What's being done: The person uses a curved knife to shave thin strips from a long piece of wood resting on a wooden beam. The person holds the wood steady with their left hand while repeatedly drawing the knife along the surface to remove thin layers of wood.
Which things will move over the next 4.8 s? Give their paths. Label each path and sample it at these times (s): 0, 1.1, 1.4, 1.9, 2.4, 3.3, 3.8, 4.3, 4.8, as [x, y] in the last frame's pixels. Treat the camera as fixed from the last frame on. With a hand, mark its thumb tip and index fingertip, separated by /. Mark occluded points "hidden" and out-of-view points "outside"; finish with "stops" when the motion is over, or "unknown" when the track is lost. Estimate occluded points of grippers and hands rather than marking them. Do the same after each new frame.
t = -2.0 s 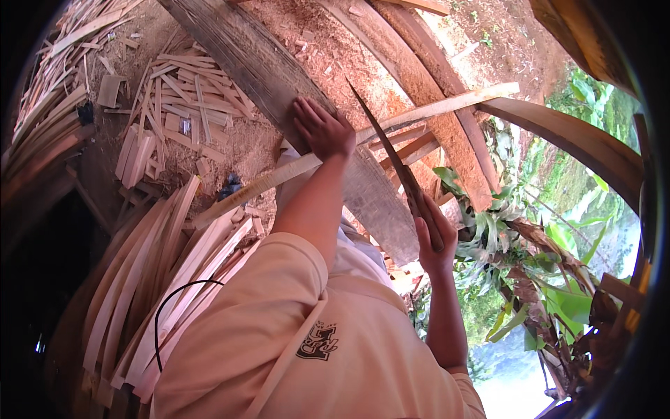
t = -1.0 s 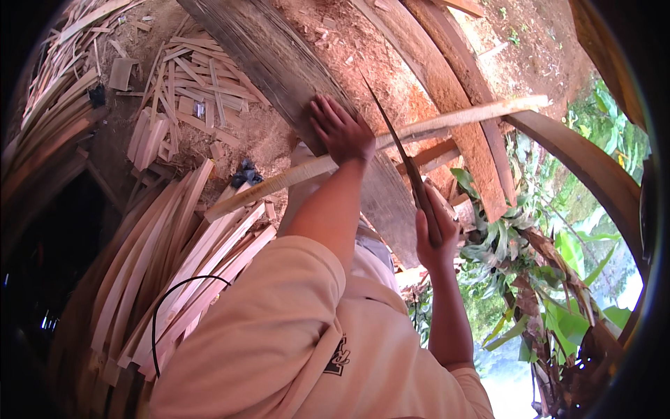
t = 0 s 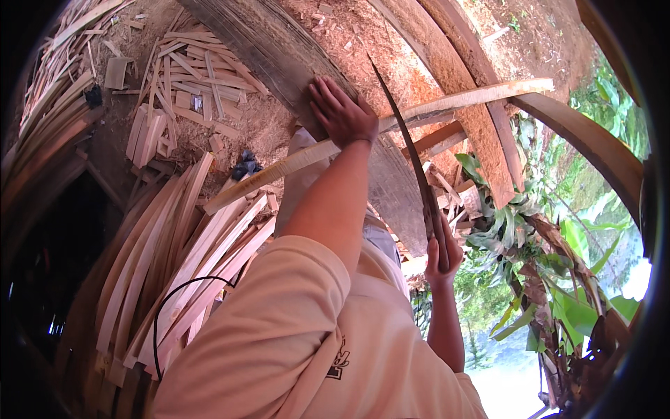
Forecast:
hand saw with wooden handle: [417, 164] [398, 105] [395, 105] [394, 104] [419, 150] [429, 209] [392, 102] [437, 196] [416, 162]
right hand: [435, 238]/[442, 214] [409, 150]/[416, 127] [413, 154]/[418, 129] [416, 155]/[422, 129] [447, 221]/[451, 195] [443, 265]/[452, 233] [409, 149]/[414, 125] [457, 271]/[464, 243] [434, 227]/[442, 201]

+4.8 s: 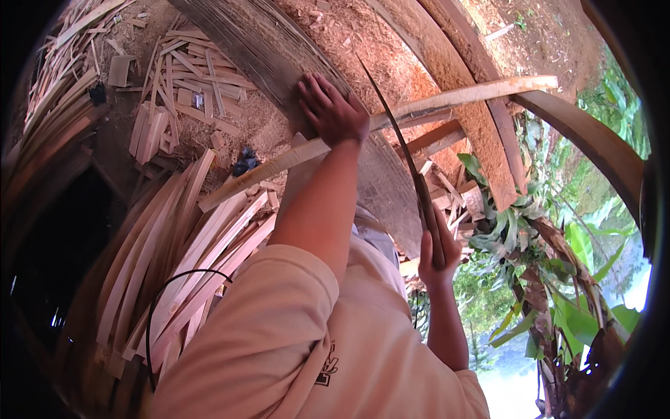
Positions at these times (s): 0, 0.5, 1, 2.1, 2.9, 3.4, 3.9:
hand saw with wooden handle: [409, 163] [390, 117] [393, 110] [385, 115] [384, 111] [390, 109] [369, 52]
long pale wood strip: [374, 123] [375, 130] [376, 122] [395, 114] [390, 111] [371, 121] [345, 78]
left hand: [350, 93]/[314, 74] [350, 98]/[314, 80] [353, 92]/[317, 75] [345, 92]/[313, 76] [341, 89]/[310, 72] [352, 135]/[343, 109] [333, 95]/[321, 81]
right hand: [427, 232]/[436, 205] [398, 160]/[408, 137] [410, 175]/[398, 149] [392, 171]/[394, 171] [392, 156]/[395, 163] [399, 154]/[400, 159] [384, 86]/[387, 98]

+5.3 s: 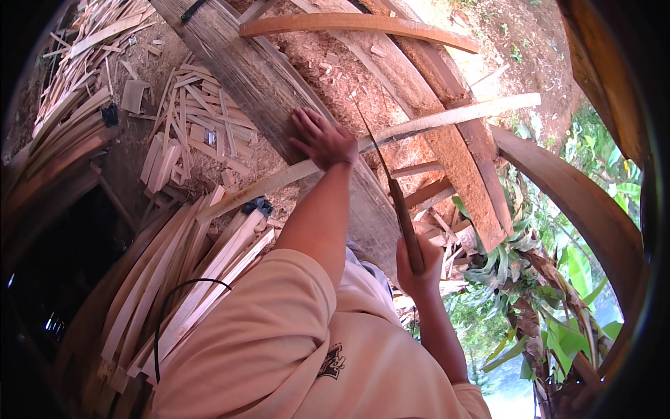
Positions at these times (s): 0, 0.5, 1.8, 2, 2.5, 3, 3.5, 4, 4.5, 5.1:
hand saw with wooden handle: [394, 185] [383, 157] [399, 207] [405, 230] [375, 135] [396, 227] [376, 147] [398, 204] [385, 172] [383, 157]
right hand: [400, 237]/[403, 249] [395, 217]/[398, 227] [406, 275]/[409, 284] [410, 300]/[412, 311] [388, 182]/[392, 192] [393, 276]/[397, 283] [377, 191]/[383, 206] [404, 283]/[409, 291] [389, 225]/[393, 237] [388, 217]/[389, 218]

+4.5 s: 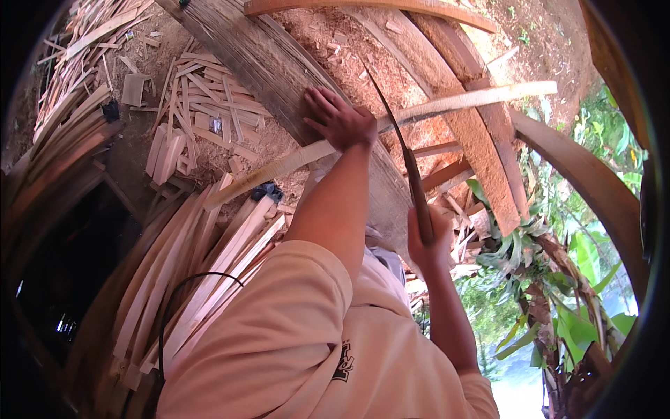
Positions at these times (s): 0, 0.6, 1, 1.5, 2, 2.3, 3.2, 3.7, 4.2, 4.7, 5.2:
hand saw with wooden handle: [406, 152] [401, 137] [412, 171] [422, 187] [420, 172] [422, 173] [412, 160] [425, 163] [412, 140] [397, 118] [416, 143]
left hand: [353, 106]/[316, 87] [349, 100]/[314, 81] [350, 97]/[316, 78] [354, 124]/[331, 101] [373, 99]/[350, 81] [369, 94]/[344, 76] [375, 119]/[372, 121] stops
right hand: [412, 208]/[416, 221] [407, 200]/[407, 200] [419, 248]/[419, 240] [422, 238]/[422, 246] [425, 222]/[428, 235] [428, 221]/[432, 240] [417, 208]/[422, 224] [440, 216]/[440, 227] [430, 191]/[431, 204] [409, 164]/[415, 178] [436, 196]/[436, 211]

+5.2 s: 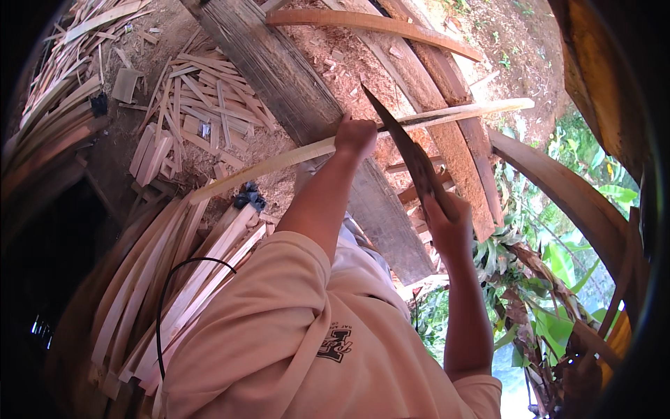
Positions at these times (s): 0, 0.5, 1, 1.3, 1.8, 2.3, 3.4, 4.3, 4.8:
hand saw with wooden handle: [411, 154] [416, 159] [396, 127] [415, 187] [426, 214] [399, 134] [402, 148] [429, 202] [396, 126]
long pale wood strip: [376, 129] [376, 130] [380, 136] [379, 137] [378, 134] [377, 137] [379, 138] [375, 141] [375, 143]
right hand: [428, 200]/[426, 213] [429, 202]/[429, 213] [403, 164]/[405, 174] [422, 241]/[422, 252] [436, 279]/[433, 290] [409, 171]/[409, 184] [406, 195]/[406, 203] [435, 249]/[432, 262] [401, 158]/[400, 167]

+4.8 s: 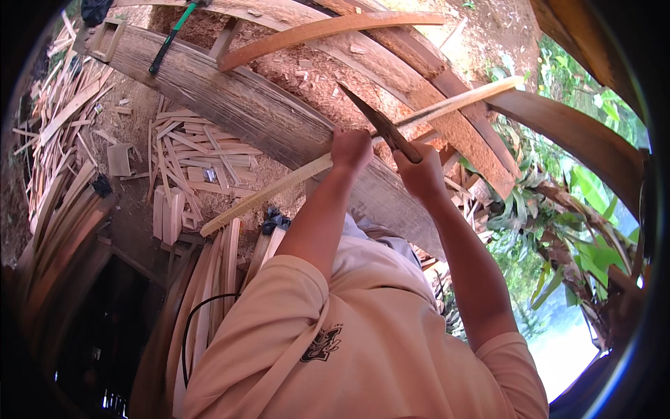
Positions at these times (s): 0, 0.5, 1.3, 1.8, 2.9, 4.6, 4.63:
hand saw with wooden handle: [382, 125] [373, 124] [378, 132] [421, 182] [365, 120] [425, 178] [420, 174]
left hand: [364, 148]/[363, 151] [365, 138]/[355, 130] [340, 117]/[307, 113] [336, 123]/[305, 112] [342, 127]/[308, 117] stops
right hand: [397, 155]/[399, 163] [394, 162]/[398, 166] [401, 166]/[405, 171] [445, 233]/[452, 240] [383, 150]/[391, 158] [453, 234]/[459, 244] [449, 228]/[456, 238]

